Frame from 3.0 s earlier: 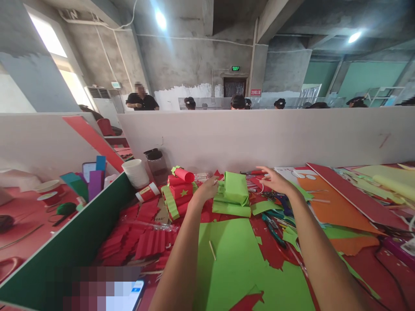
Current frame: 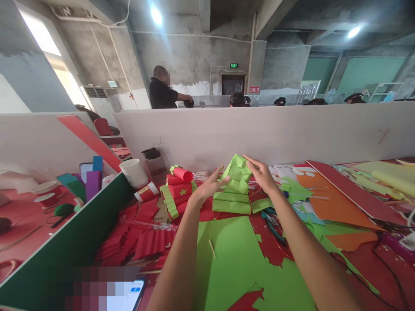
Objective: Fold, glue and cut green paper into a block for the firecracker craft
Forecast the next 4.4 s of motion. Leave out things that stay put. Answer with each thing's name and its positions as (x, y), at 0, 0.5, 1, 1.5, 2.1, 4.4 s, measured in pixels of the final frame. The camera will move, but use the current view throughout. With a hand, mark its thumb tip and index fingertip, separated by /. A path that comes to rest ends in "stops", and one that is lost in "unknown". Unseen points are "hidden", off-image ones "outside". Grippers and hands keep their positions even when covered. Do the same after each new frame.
green folded paper block: (236, 174) (257, 165) (261, 168) (255, 171) (235, 191) (229, 188)
row of green paper tubes: (231, 203) (231, 196) (233, 191) (229, 213) (234, 245) (230, 238)
long green paper strip: (261, 205) (261, 205) (261, 205) (261, 205) (261, 205) (260, 219)
left hand: (230, 176)/(226, 166) (226, 194)/(218, 187) (228, 185)/(221, 179) (227, 191)/(224, 182) (235, 223)/(242, 213) (227, 184)/(223, 181)
right hand: (247, 163)/(243, 155) (270, 160)/(270, 155) (276, 162)/(274, 160) (265, 164)/(262, 163) (241, 179)/(240, 172) (236, 183)/(232, 182)

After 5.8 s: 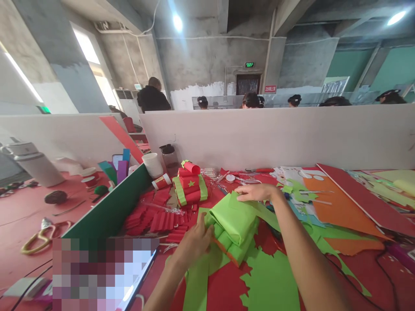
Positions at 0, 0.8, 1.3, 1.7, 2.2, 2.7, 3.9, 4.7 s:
green folded paper block: (233, 216) (228, 209) (230, 203) (232, 198) (226, 198) (227, 198) stops
row of green paper tubes: (233, 242) (229, 222) (238, 214) (239, 209) (225, 212) (228, 213) stops
long green paper strip: (267, 216) (268, 235) (262, 217) (261, 219) (244, 231) (252, 235) (262, 240) (252, 239)
left hand: (211, 227)/(208, 214) (217, 192)/(215, 188) (235, 212)/(231, 192) (236, 208)/(227, 187) (230, 212)/(225, 187) (230, 213)/(226, 188) (214, 192)/(213, 184) (225, 199)/(219, 186)
right hand: (238, 201)/(236, 196) (248, 197)/(244, 195) (257, 182)/(257, 183) (252, 188)/(251, 181) (247, 194)/(245, 188) (245, 194)/(243, 186) (255, 193)/(250, 190) (249, 203)/(246, 196)

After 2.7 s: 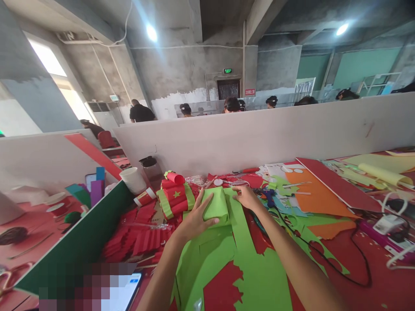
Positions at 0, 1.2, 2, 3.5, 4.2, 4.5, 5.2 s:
long green paper strip: (243, 238) (251, 242) (242, 243) (235, 199) (232, 196) (231, 189) (239, 217)
left hand: (219, 219)/(212, 194) (200, 201)/(199, 192) (212, 206)/(206, 193) (242, 223)/(244, 210) (243, 216)/(245, 205) (245, 204)/(245, 194) (217, 197)/(221, 184)
right hand: (233, 197)/(231, 189) (242, 194)/(238, 193) (237, 206)/(234, 199) (241, 204)/(232, 199) (240, 201)/(234, 198) stops

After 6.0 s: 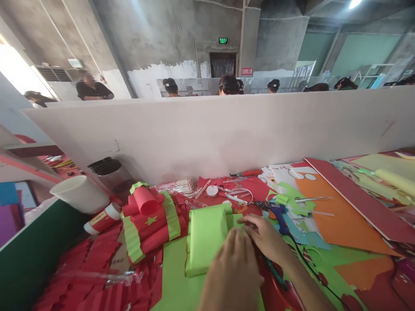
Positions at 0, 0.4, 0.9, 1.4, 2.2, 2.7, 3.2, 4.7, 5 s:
long green paper strip: (236, 223) (236, 225) (237, 225) (252, 304) stops
left hand: (251, 263)/(250, 237) (257, 258)/(249, 235) (250, 256)/(248, 236) (240, 250)/(251, 239) (204, 220)/(210, 206) (181, 224)/(187, 224) unknown
right hand: (245, 226)/(236, 223) (245, 230)/(235, 225) (279, 206)/(274, 205) (281, 215)/(278, 216) (280, 235)/(275, 231) (260, 230)/(252, 229) (237, 245)/(229, 220) (239, 247)/(230, 221) (249, 232)/(241, 214)

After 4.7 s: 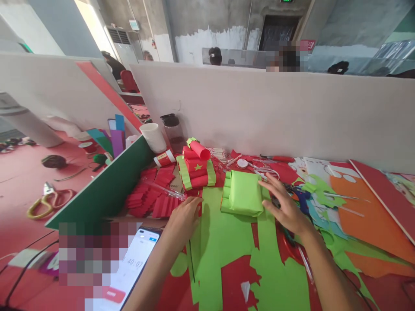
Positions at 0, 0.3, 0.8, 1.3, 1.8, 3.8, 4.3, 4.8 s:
row of green paper tubes: (230, 197) (230, 197) (242, 203) (238, 202) (248, 202) (230, 208) stops
long green paper strip: (267, 242) (267, 242) (271, 237) (272, 237) (285, 239) (268, 242) (267, 241) (266, 239)
left hand: (191, 214)/(202, 201) (193, 214)/(202, 200) (229, 195)/(222, 187) (230, 196)/(223, 186) (244, 203)/(233, 189) unknown
right hand: (262, 202)/(258, 184) (270, 198)/(266, 184) (260, 204)/(257, 186) (259, 205)/(254, 189) (272, 203)/(266, 188) (263, 203)/(260, 200) (263, 201)/(258, 197) (262, 203)/(257, 197)

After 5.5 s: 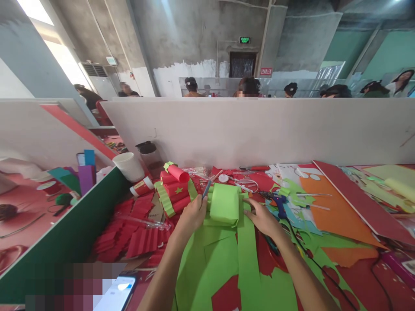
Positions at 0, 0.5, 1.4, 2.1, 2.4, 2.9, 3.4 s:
long green paper strip: (247, 246) (250, 243) (264, 249) (248, 202) (259, 230) stops
blue-gray craft knife: (206, 191) (207, 193) (269, 184) (248, 196) (251, 194) stops
left hand: (205, 198)/(205, 207) (213, 201)/(209, 209) (261, 205)/(255, 200) (252, 222)/(256, 210) (255, 216)/(256, 214) (227, 195)/(216, 201) (221, 186)/(215, 187)
right hand: (245, 211)/(241, 200) (236, 210)/(236, 194) (264, 180)/(255, 186) (247, 196)/(238, 189) (248, 196)/(239, 188) (249, 193)/(242, 189) (251, 197)/(241, 189)

